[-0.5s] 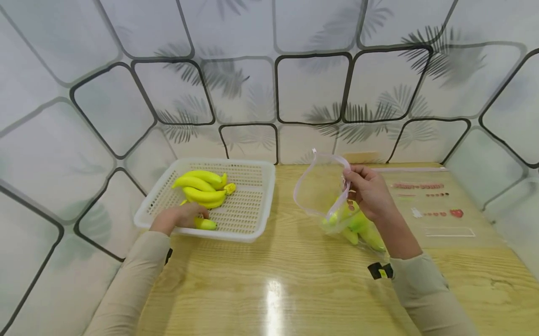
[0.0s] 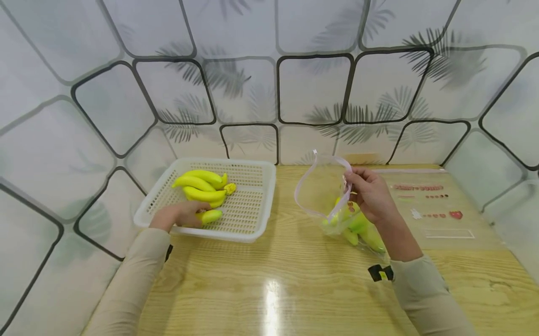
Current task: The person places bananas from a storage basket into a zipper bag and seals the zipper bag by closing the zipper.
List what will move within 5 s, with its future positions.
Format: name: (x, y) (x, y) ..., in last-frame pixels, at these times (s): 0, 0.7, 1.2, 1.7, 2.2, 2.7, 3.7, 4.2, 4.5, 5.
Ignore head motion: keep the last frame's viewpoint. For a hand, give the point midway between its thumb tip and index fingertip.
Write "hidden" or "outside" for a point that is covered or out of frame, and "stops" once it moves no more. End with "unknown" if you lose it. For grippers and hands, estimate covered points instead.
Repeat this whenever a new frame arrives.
single yellow banana: (205, 217) (210, 202) (214, 204) (230, 192) (257, 187) (282, 196) (290, 193) (296, 197) stops
clear zipper bag with bananas: (341, 205) (342, 205) (342, 206) (341, 206) (334, 205) stops
left hand: (208, 217) (219, 197) (230, 191) (242, 180) (251, 165) (271, 173) (294, 186) (301, 191) stops

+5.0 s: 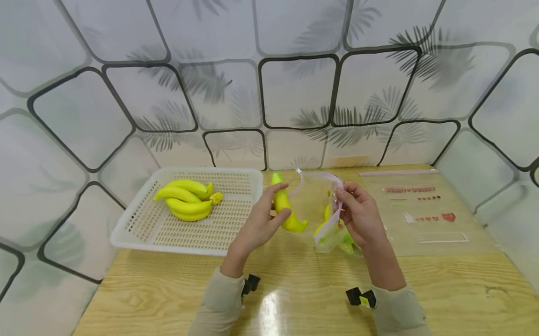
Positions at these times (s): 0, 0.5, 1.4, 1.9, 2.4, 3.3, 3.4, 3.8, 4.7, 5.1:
single yellow banana: (284, 207) (288, 209) (291, 213) (297, 217) (299, 221) (311, 222) (311, 222) hidden hidden hidden
clear zipper bag with bananas: (323, 214) (323, 214) (323, 213) (323, 216) (321, 217) (329, 218) (331, 220) (339, 221) (338, 214) (337, 214)
left hand: (289, 197) (288, 195) (287, 194) (290, 198) (287, 197) (285, 199) (286, 199) (296, 184) (311, 197) (307, 204)
right hand: (338, 190) (338, 190) (338, 191) (339, 191) (337, 192) (342, 184) (343, 182) (349, 172) (345, 147) (326, 144)

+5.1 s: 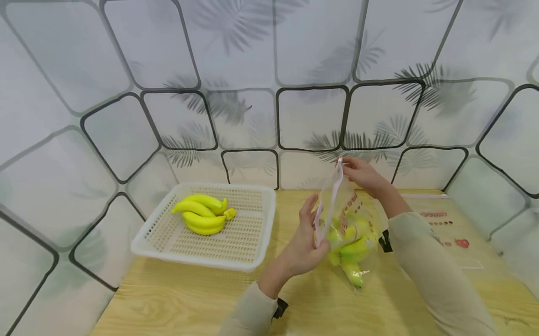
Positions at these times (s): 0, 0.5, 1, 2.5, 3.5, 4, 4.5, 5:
clear zipper bag with bananas: (347, 229) (351, 222) (340, 215) (340, 231) (332, 229) (331, 229) (330, 229) (338, 237)
left hand: (318, 217) (310, 220) (293, 188) (280, 196) (392, 198) (403, 207) (391, 199) (384, 202)
right hand: (337, 162) (372, 161) (397, 170) (404, 201) stops

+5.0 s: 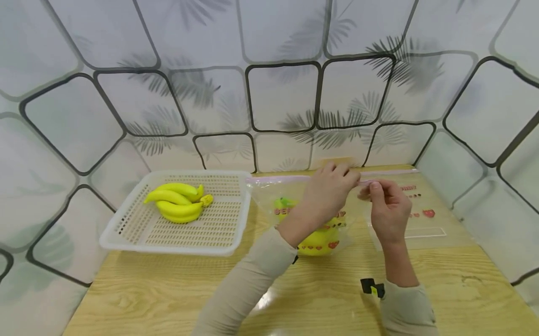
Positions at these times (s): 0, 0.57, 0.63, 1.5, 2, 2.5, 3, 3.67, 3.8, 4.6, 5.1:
left hand: (354, 183) (347, 184) (346, 184) (331, 183) (316, 184) (303, 183) (295, 183) (286, 183) (283, 182) (263, 180) (255, 179)

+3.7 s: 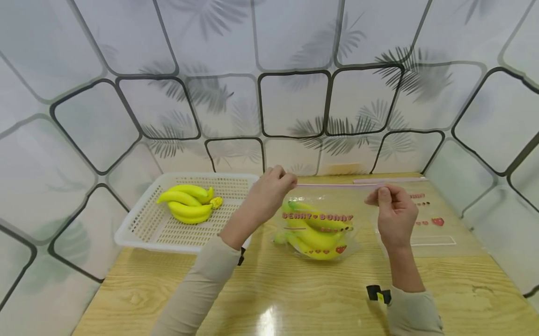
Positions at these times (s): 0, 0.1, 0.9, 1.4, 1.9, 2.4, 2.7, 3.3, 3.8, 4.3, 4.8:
clear zipper bag with bananas: (317, 221) (317, 221) (316, 220) (317, 220) (329, 218) (329, 216) (326, 212) (314, 216) (312, 217) (311, 213) (312, 212)
left hand: (295, 185) (292, 185) (273, 183) (265, 181) (284, 198) (301, 221) (300, 220) (292, 210) (293, 209) (301, 206) (306, 212)
right hand: (379, 189) (379, 189) (379, 188) (381, 188) (393, 188) (351, 222) (347, 219) (345, 209) (335, 210) (331, 208) (321, 213)

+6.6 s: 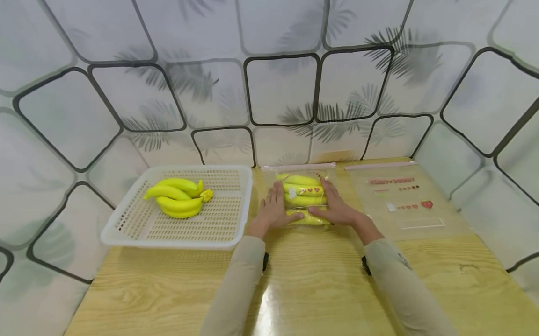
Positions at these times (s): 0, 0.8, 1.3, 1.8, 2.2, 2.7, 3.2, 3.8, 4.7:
empty clear zipper bag: (402, 197) (402, 197) (402, 197) (399, 198) (395, 199) (399, 205) (396, 207) (393, 211) (390, 207)
left hand: (291, 197) (298, 194) (362, 204) (392, 234) (398, 241) (390, 233) (391, 238) (384, 229) (366, 220)
right hand: (315, 192) (333, 190) (388, 189) unknown

